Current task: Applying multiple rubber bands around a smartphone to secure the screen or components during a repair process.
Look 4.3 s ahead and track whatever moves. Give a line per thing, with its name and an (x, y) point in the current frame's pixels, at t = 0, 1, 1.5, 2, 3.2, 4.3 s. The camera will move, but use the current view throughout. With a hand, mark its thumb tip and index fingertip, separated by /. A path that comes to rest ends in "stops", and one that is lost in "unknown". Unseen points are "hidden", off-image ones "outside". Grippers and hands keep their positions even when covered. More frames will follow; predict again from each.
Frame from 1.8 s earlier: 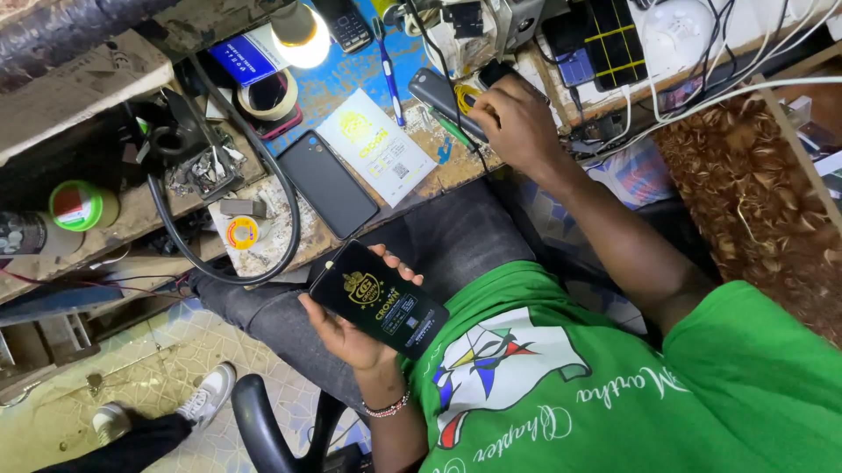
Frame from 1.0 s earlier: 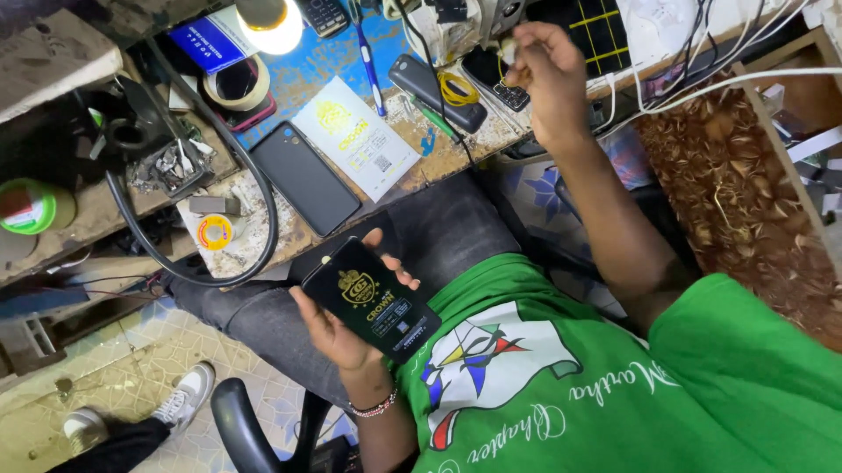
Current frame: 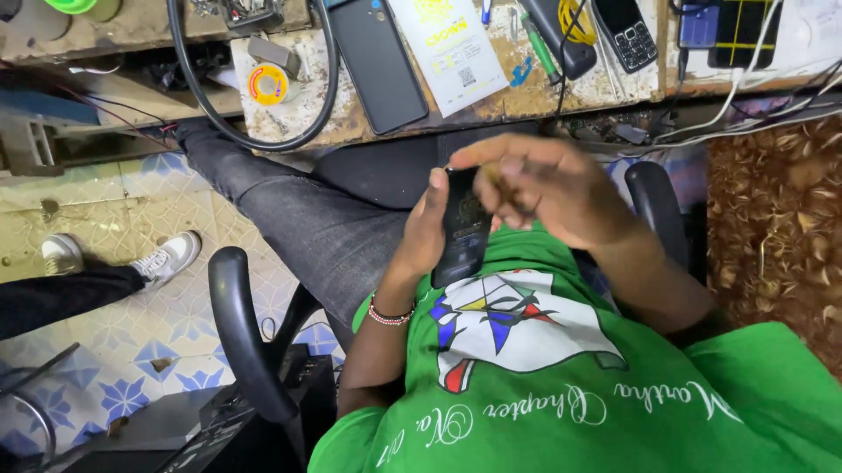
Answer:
black smartphone with printed screen film: (462, 229) (397, 188) (412, 188) (442, 210) (296, 151) (449, 228)
yellow rubber band: (471, 171) (391, 186) (405, 177) (441, 221) (342, 220) (460, 208)
left hand: (433, 181)/(485, 190) (328, 151)/(396, 131) (345, 150)/(429, 140) (394, 158)/(431, 181) (210, 144)/(275, 88) (369, 167)/(489, 160)
right hand: (510, 163)/(463, 162) (439, 262)/(425, 257) (433, 234)/(419, 223) (421, 137)/(406, 147) (418, 298)/(425, 305) (485, 138)/(505, 131)

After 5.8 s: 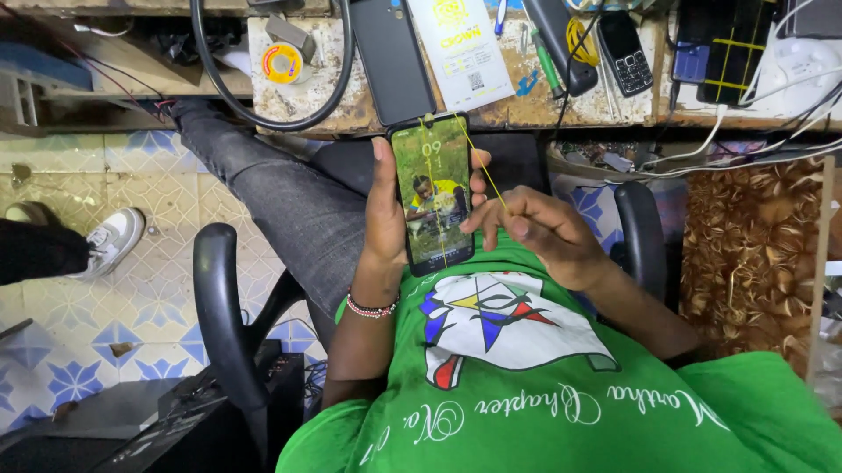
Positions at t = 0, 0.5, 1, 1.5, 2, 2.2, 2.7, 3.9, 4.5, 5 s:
black smartphone with printed screen film: (433, 194) (427, 176) (460, 200) (431, 182) (427, 179) (388, 182) (384, 197) (381, 201) (399, 190) (443, 201)
yellow rubber band: (454, 171) (436, 178) (468, 197) (437, 179) (431, 179) (391, 182) (385, 203) (382, 210) (399, 193) (449, 201)
left hand: (404, 127)/(492, 156) (368, 142)/(429, 118) (415, 177)/(440, 157) (372, 172)/(396, 207) (367, 172)/(443, 123) (350, 179)/(378, 123) (354, 205)/(356, 141) (324, 227)/(364, 148) (310, 200)/(432, 133) (377, 177)/(487, 164)
right hand: (513, 218)/(505, 240) (480, 239)/(464, 233) (489, 182)/(496, 179) (486, 194)/(479, 227) (509, 182)/(474, 190) (471, 231)/(489, 170) (457, 241)/(491, 198) (461, 249)/(486, 218) (482, 240)/(496, 208) (481, 225)/(476, 234)

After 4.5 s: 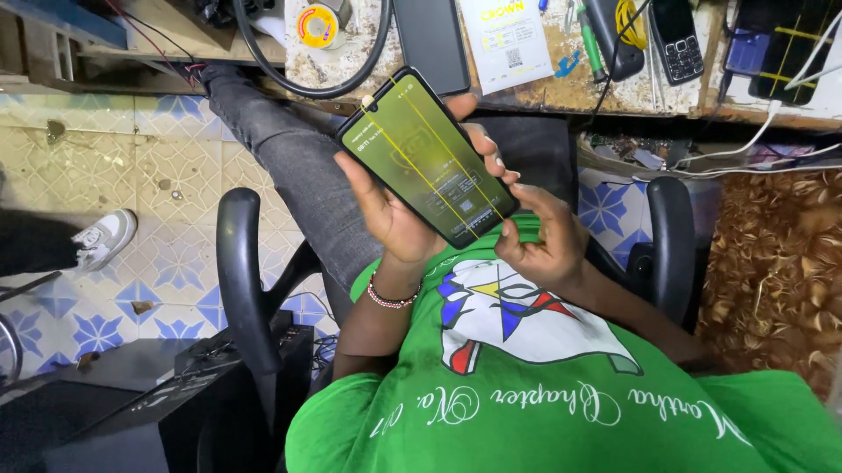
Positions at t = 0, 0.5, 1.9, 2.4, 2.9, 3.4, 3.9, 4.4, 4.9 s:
black smartphone with printed screen film: (429, 158) (472, 174) (516, 222) (452, 161) (452, 178) (434, 187) (433, 203) stops
yellow rubber band: (429, 160) (479, 174) (523, 223) (455, 161) (456, 178) (434, 187) (428, 205) (430, 205) (433, 200)
left hand: (338, 160)/(469, 100) (407, 144)/(522, 138) (467, 151)/(571, 211) (378, 137)/(491, 104) (387, 148)/(434, 89) (346, 144)/(399, 132) (364, 156)/(389, 160) (344, 135)/(389, 154) (350, 121)/(389, 150)
right hand: (506, 220)/(525, 188) (507, 205)/(500, 214) (602, 131)/(564, 131) (494, 256)/(481, 197) (462, 290)/(462, 194) (458, 287)/(466, 208) (459, 294)/(465, 228) (461, 289)/(468, 224) (467, 281)/(467, 223)

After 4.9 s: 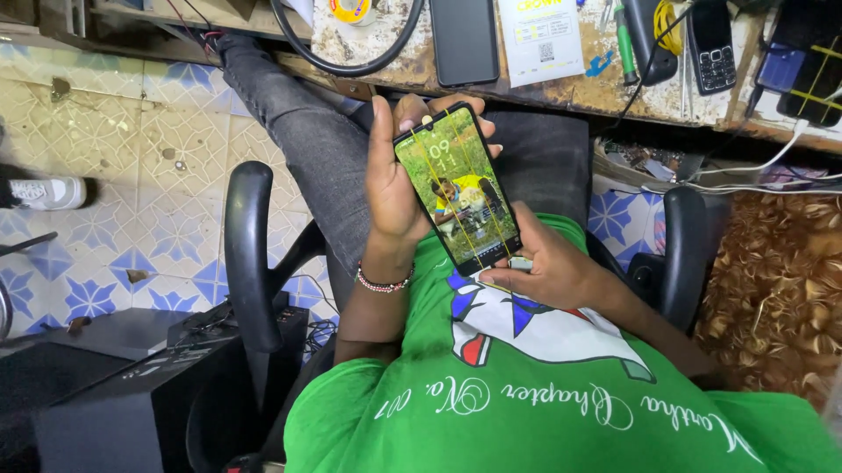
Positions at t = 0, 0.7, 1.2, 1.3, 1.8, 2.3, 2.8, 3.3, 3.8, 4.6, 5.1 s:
black smartphone with printed screen film: (458, 189) (449, 144) (486, 173) (486, 170) (505, 183) (508, 229) (494, 241) (474, 242) (483, 258) (491, 247) (494, 252)
yellow rubber band: (458, 189) (449, 144) (486, 173) (486, 170) (505, 183) (508, 229) (494, 244) (473, 244) (483, 261) (490, 249) (482, 273)
yellow rubber band: hidden hidden (671, 37) (671, 30) (706, 21) (548, 165) (525, 160) (509, 213) (496, 232) (516, 206) (481, 199)
left hand: (381, 102)/(418, 134) (385, 101)/(496, 91) (446, 112)/(540, 123) (447, 109)/(540, 122) (473, 110)/(562, 137) (493, 148)/(566, 173) (484, 175)/(537, 217) (449, 176)/(521, 200) (456, 192)/(534, 228) (483, 183)/(537, 222) (484, 177)/(536, 217)
right hand: (480, 275)/(483, 217) (541, 192)/(525, 165) (669, 47)/(680, 31) (676, 41)/(677, 37) (729, 16)/(731, 11) (565, 159)/(561, 157) (561, 159)/(518, 145) (570, 239)/(554, 236) (504, 190)/(509, 197) (557, 193)/(515, 174) (490, 231)/(460, 199)

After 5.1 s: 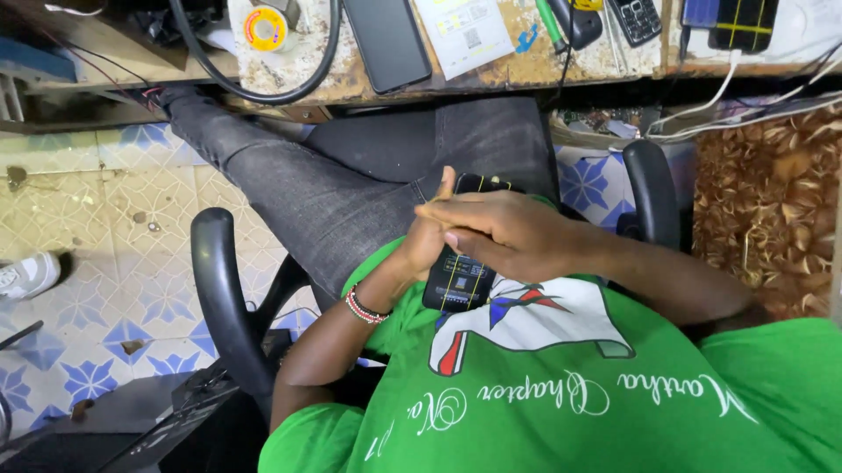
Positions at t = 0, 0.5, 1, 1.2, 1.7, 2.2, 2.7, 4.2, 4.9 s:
black smartphone with printed screen film: (470, 250) (458, 231) (448, 231) (448, 234) (471, 249) (463, 242) (477, 249) (470, 256) (486, 256)
yellow rubber band: (462, 273) (458, 234) (449, 234) (448, 236) (470, 252) (463, 245) (474, 252) (469, 259) (485, 261)
yellow rubber band: (441, 201) (474, 197) (487, 197) (487, 203) (485, 225) (482, 207) (487, 199) (482, 225) (511, 222)
left hand: (443, 178)/(504, 207) (422, 162)/(499, 188) (409, 165)/(486, 190) (408, 166)/(485, 200) (439, 191)/(520, 210) (432, 176)/(514, 210) (473, 185)/(524, 231) (430, 188)/(519, 239) (478, 192)/(539, 238)
right hand: (455, 232)/(422, 205) (520, 224)/(525, 246) (586, 212)/(574, 228) (590, 218)/(578, 232) (486, 176)/(499, 181) (580, 166)/(584, 183) (517, 163)/(460, 166) (538, 206)/(530, 211) (577, 183)/(566, 167)

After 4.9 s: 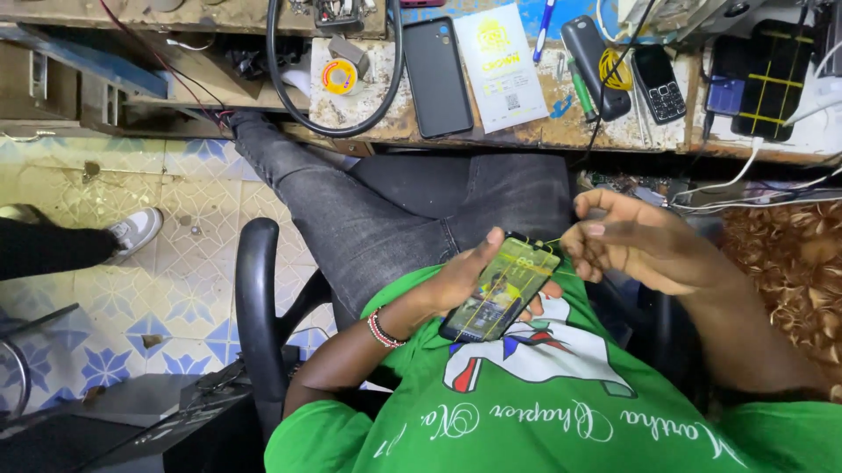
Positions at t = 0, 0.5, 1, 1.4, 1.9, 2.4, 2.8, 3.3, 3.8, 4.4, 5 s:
black smartphone with printed screen film: (500, 289) (498, 297) (482, 269) (485, 268) (492, 262) (540, 242) (539, 256) (537, 262) (524, 302) (487, 241) (484, 249)
yellow rubber band: (499, 293) (495, 301) (482, 272) (485, 270) (494, 262) (537, 243) (536, 256) (532, 263) (528, 301) (488, 238) (484, 247)
yellow rubber band: (526, 261) (520, 270) (495, 232) (494, 235) (501, 220) (522, 199) (525, 214) (517, 221) (475, 321) (480, 290) (478, 297)
left hand: (499, 230)/(551, 279) (509, 227)/(546, 259) (468, 208)/(529, 240) (465, 209)/(523, 221) (447, 203)/(500, 179) (498, 238)/(493, 183) (486, 246)/(491, 210) (478, 248)/(485, 216) (462, 215)/(531, 272) (459, 200)/(530, 220) (454, 198)/(527, 235)
right hand: (589, 233)/(580, 218) (516, 244)/(518, 213) (547, 227)/(549, 203) (529, 244)/(520, 214) (553, 242)/(534, 206) (566, 268)/(580, 249) (597, 276)/(592, 259) (582, 277)/(557, 272) (513, 257)/(537, 270) (622, 73)/(626, 73) (659, 61)/(656, 57)

